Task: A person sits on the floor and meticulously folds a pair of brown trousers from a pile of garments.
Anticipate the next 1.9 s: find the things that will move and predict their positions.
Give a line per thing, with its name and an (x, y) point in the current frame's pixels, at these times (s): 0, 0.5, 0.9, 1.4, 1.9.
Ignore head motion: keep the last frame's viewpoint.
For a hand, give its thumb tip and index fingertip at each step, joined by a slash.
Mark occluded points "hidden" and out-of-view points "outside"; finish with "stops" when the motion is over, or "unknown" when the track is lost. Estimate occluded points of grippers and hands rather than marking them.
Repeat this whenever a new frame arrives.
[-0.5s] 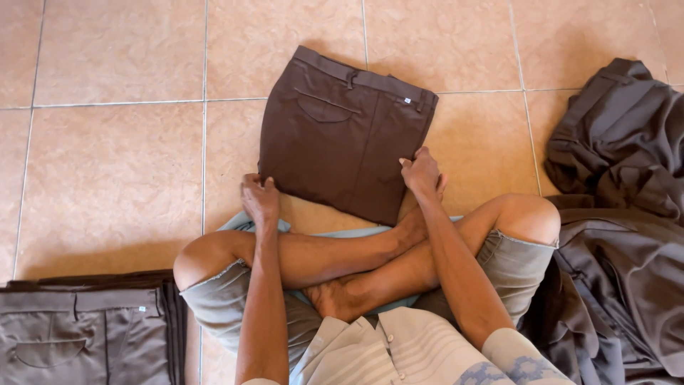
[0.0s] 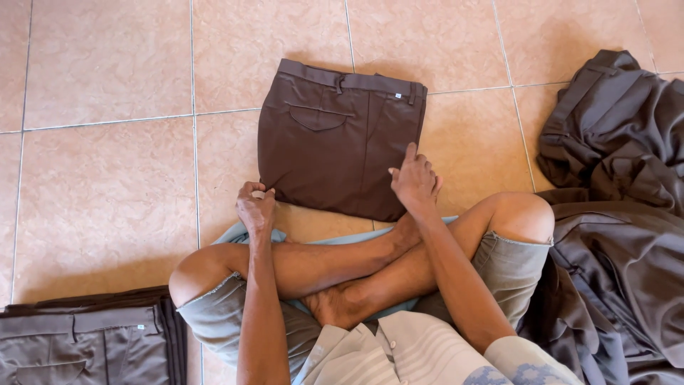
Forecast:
left hand: (270, 193)/(264, 191) (272, 183)/(268, 180) (270, 194)/(261, 193) (267, 193)/(256, 193) (261, 193)/(252, 199)
right hand: (394, 172)/(413, 152) (378, 211)/(378, 206) (379, 213)/(379, 213) stops

